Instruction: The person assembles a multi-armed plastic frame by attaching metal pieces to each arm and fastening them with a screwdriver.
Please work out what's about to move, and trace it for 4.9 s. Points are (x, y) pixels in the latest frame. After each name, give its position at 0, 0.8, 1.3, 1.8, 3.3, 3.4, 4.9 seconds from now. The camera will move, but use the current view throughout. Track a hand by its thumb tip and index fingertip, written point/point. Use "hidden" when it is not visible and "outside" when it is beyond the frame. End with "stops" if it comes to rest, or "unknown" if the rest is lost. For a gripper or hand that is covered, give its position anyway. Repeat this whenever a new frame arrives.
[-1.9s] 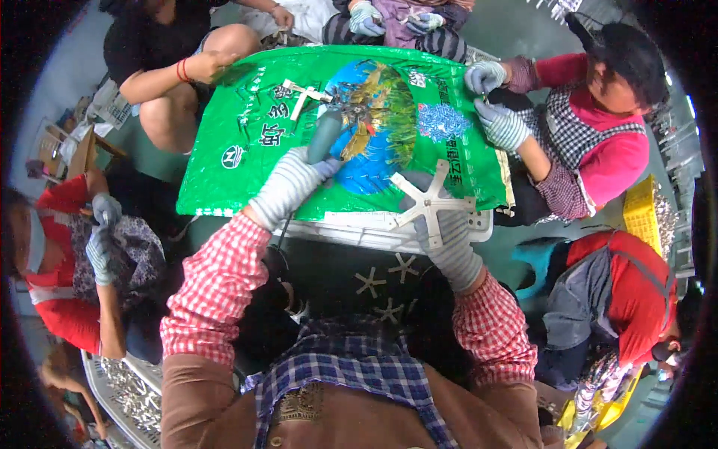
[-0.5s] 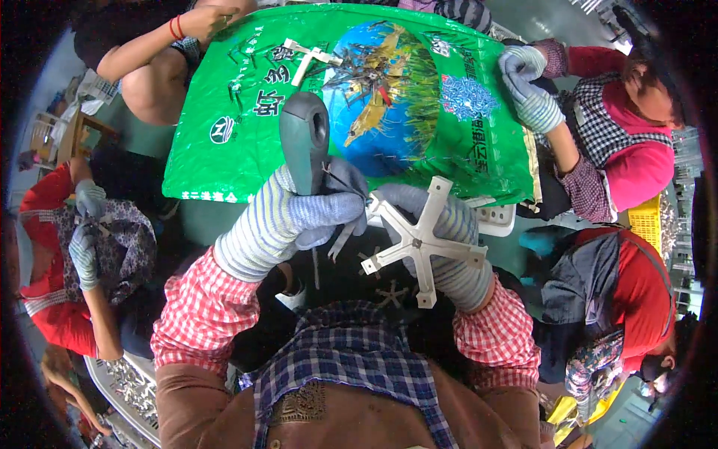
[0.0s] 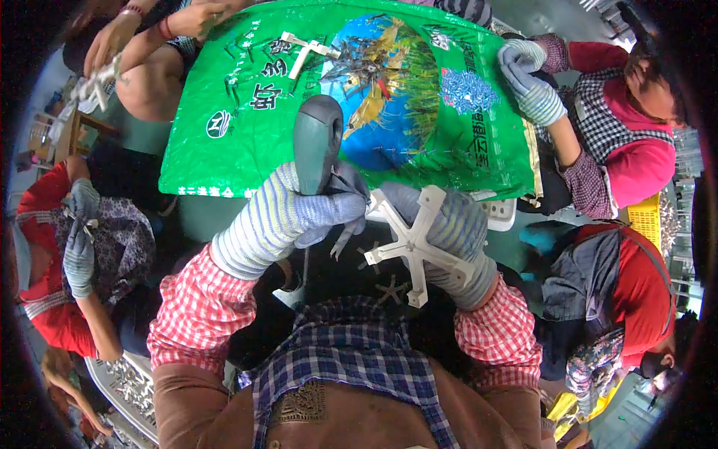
screwdriver with dark green handle: (314, 168) (339, 208) (147, 139) (118, 275) (158, 244) (161, 246) (361, 122)
white five-armed plastic frame: (411, 245) (413, 240) (413, 230) (400, 262) (400, 265) (402, 265) (409, 251)
bent forked metal strip: (353, 216) (342, 264) (351, 204) (338, 252) (338, 254) (339, 255) (363, 232)
left hand: (360, 204)/(356, 197) (352, 264)/(356, 246) (164, 130)/(196, 144) (42, 277)/(107, 293) (88, 244)/(151, 272) (87, 269)/(148, 288) (364, 135)/(347, 114)
right hand: (397, 234)/(393, 196) (397, 257)/(382, 243) (394, 228)/(372, 209) (367, 273)/(355, 255) (370, 285)/(359, 255) (372, 287)/(361, 257) (392, 265)/(389, 244)

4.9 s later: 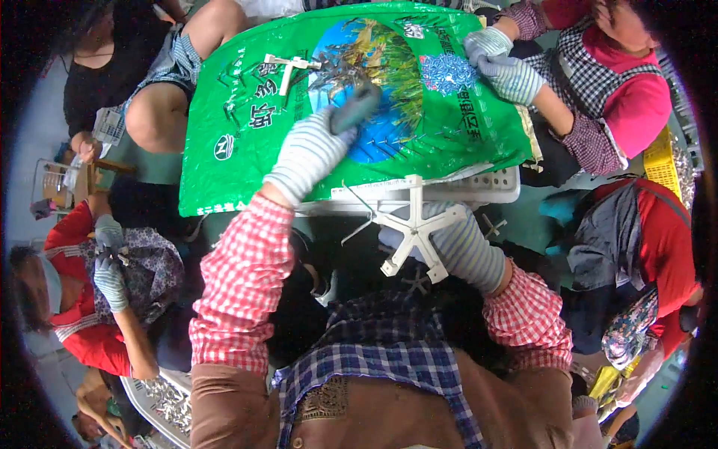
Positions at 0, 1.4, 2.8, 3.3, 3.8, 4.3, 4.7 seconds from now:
screwdriver with dark green handle: (346, 118) (303, 163) (282, 173) (135, 208) (152, 200) (159, 197) (166, 207)
white five-armed plastic frame: (415, 230) (411, 216) (412, 219) (395, 223) (396, 223) (393, 225) (389, 225)
bent forked metal strip: (367, 219) (418, 155) (374, 166) (359, 175) stops
bent forked metal strip: hidden (349, 197) (347, 232) (334, 231) stops
left hand: (349, 128)/(333, 114) (351, 188)/(347, 184) (314, 199)/(321, 190) (77, 189)/(126, 223) (94, 177)/(143, 216) (106, 174)/(150, 217) (105, 188)/(161, 225)
right hand: (400, 246)/(394, 227) (383, 220)/(382, 192) (387, 252)/(374, 222) (367, 249)/(352, 223) (368, 250)/(358, 228) (373, 246)/(359, 225) (379, 250)/(349, 238)

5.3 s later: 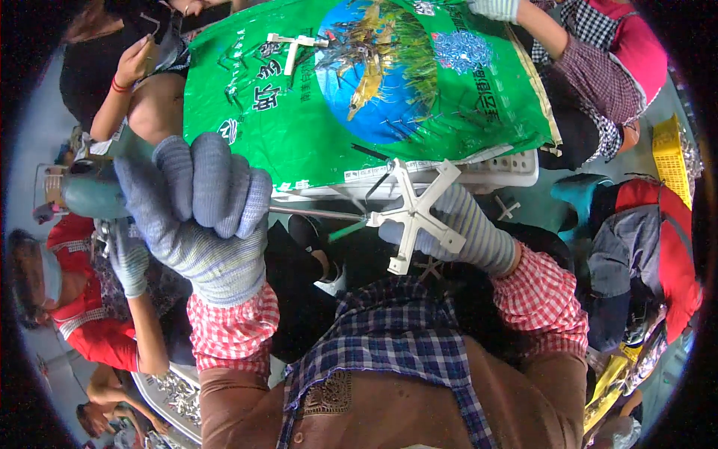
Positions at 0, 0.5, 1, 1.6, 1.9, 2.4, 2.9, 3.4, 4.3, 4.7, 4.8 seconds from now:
screwdriver with dark green handle: (174, 200) (177, 199) (172, 179) (156, 229) (168, 156) (186, 182) (185, 140) (187, 177) (199, 173) (183, 199) (178, 212)
white five-armed plastic frame: (412, 213) (407, 215) (416, 205) (423, 216) (414, 204) (412, 207) (413, 198) (412, 203) (421, 193) (427, 206) (423, 213)
bent forked metal strip: (385, 162) (379, 169) (390, 155) (378, 182) (380, 161) (396, 150) (394, 148) (400, 149) (410, 136) (399, 155) (391, 168)
bent forked metal strip: (360, 221) (358, 227) (359, 217) (360, 250) (352, 223) (358, 199) (356, 206) (363, 196) (378, 189) (366, 220) (365, 234)
left hand: (115, 170)/(173, 221) (123, 167)/(177, 213) (111, 161)/(197, 165) (84, 262)/(152, 263) (121, 141)/(191, 137) (129, 141)/(173, 182) (130, 123)/(191, 107) (139, 141)/(192, 193) (164, 124)/(198, 173) (115, 177)/(171, 230) (111, 206)/(171, 247)
right hand: (401, 238)/(388, 217) (397, 242)/(386, 223) (397, 235)/(386, 216) (405, 256)/(391, 238) (391, 236)/(381, 223) (391, 224)/(387, 196) (389, 231)/(379, 213) (402, 220)/(394, 198) (406, 221)/(403, 197) (397, 238)/(386, 201) (401, 244)/(390, 218)

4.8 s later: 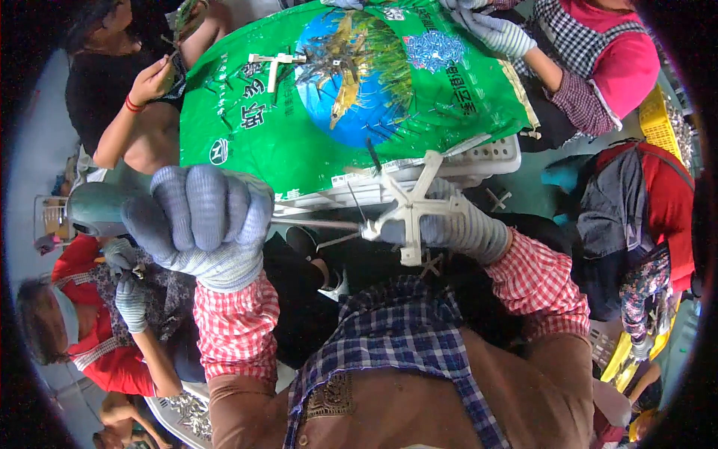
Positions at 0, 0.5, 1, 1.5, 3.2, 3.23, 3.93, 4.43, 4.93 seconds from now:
screwdriver with dark green handle: (191, 213) (334, 107) (362, 113) (374, 103) (265, 162) (266, 161) (299, 166) (326, 194) (324, 178)
white five-armed plastic frame: (411, 207) (482, 139) (463, 162) (446, 166) (405, 176) (402, 179) (409, 202) (406, 208) (409, 200)
bent forked metal strip: (376, 168) (493, 87) (469, 105) (450, 111) (466, 147) (464, 150) (459, 195) (419, 151) (426, 143)
bent forked metal strip: (358, 231) (443, 101) (409, 138) (395, 148) (389, 108) (388, 111) (385, 146) (361, 183) (363, 169)
bent forked metal strip: hidden hidden hidden hidden (318, 175) (320, 176) (343, 197) (342, 247) (345, 230)
left hand: (131, 209)/(185, 246) (347, 120)/(333, 113) (368, 125)/(354, 121) (380, 114)/(361, 109) (306, 171)/(314, 167) (310, 175)/(318, 171) (342, 183)/(337, 184) (352, 239)/(348, 221) (349, 225)/(346, 206)
right hand: (393, 238)/(380, 214) (448, 150)/(442, 124) (437, 163)/(436, 132) (420, 165)/(414, 137) (409, 157)/(369, 144) (419, 149)/(371, 140) (388, 227)/(381, 173) (403, 235)/(389, 216) (400, 227)/(391, 209)

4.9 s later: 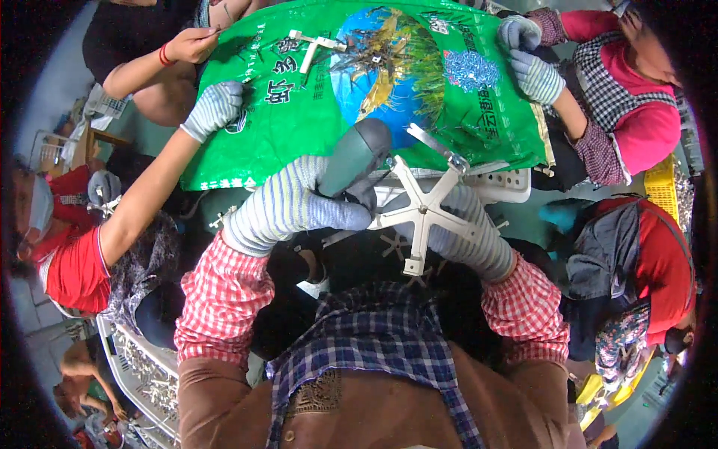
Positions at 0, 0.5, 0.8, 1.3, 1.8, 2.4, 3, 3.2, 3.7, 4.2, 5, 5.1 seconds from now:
screwdriver with dark green handle: (346, 171) (343, 153) (199, 122) (169, 171) (178, 164) (178, 163) (185, 170) (184, 178) (186, 157) (200, 167) (210, 139) (209, 149)
white five-armed plastic frame: (423, 210) (426, 209) (425, 206) (403, 217) (401, 218) (399, 219) (401, 223) (400, 221) (403, 218) (401, 216) (411, 198) (414, 200)
bent forked metal strip: (451, 158) (470, 177) (464, 173) (439, 181) (437, 180) (435, 181) (433, 183) (432, 183) (432, 173) (432, 186) (447, 164) (448, 166)
bent forked metal strip: (384, 169) (409, 150) (410, 156) (386, 165) (385, 166) (383, 169) (383, 173) (385, 173) (385, 169) (397, 164) (404, 155) (409, 156)
bent forked metal strip: (357, 228) (373, 188) (367, 191) (356, 206) (352, 207) (350, 212) (349, 219) (349, 216) (354, 213) (354, 203) (361, 181) (361, 192)
left hand: (362, 223)/(362, 204) (368, 183)/(364, 182) (199, 101)/(222, 125) (110, 144)/(163, 193) (121, 136)/(173, 182) (121, 135)/(171, 184) (132, 153)/(184, 197) (119, 171)/(187, 198) (153, 126)/(187, 174) (153, 132)/(199, 178) (191, 101)/(224, 84) (188, 105)/(220, 94)
right hand: (407, 235)/(404, 215) (403, 233)/(393, 210) (409, 221)/(400, 203) (388, 233)/(367, 220) (384, 238)/(363, 226) (383, 239)/(368, 215) (382, 236)/(370, 216) (388, 239)/(375, 220) (392, 235)/(381, 212) (380, 235)/(382, 206) (394, 217)/(388, 197) (393, 215)/(391, 197)

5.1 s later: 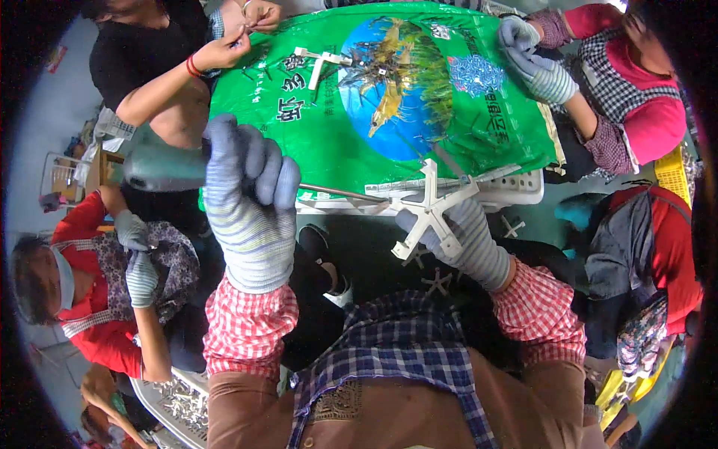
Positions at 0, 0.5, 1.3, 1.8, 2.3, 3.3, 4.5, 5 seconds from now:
screwdriver with dark green handle: (224, 176) (215, 193) (235, 190) (235, 206) (242, 177) (382, 98) (345, 169) (362, 177)
white five-armed plastic frame: (429, 210) (419, 227) (422, 214) (427, 220) (440, 234) (508, 182) (442, 230) (447, 243)
bent forked metal strip: (460, 174) (437, 176) (455, 189) (457, 192) (460, 188) (489, 241) (437, 285) (451, 301)
bent forked metal strip: (421, 166) (387, 194) (420, 167) (417, 171) (413, 199) (552, 206) (474, 241) (476, 233)
bent forked metal strip: (376, 205) (368, 240) (383, 209) (384, 215) (387, 243) (539, 133) (446, 187) (432, 186)
bent forked metal strip: hidden hidden hidden hidden hidden hidden (387, 210) (390, 231)
left hand: (199, 135)/(230, 121) (153, 169)/(213, 194) (193, 145)/(228, 196) (191, 170)/(235, 219) (216, 122)/(238, 185) (402, 126)/(396, 123) (391, 198)/(385, 189) (395, 217)/(390, 201)
right hand: (409, 226)/(406, 209) (400, 261)/(392, 248) (408, 240)/(413, 214) (412, 234)/(410, 211) (435, 254)/(421, 234) (475, 204)/(493, 158) (421, 234)/(412, 205) (416, 255)/(402, 218)

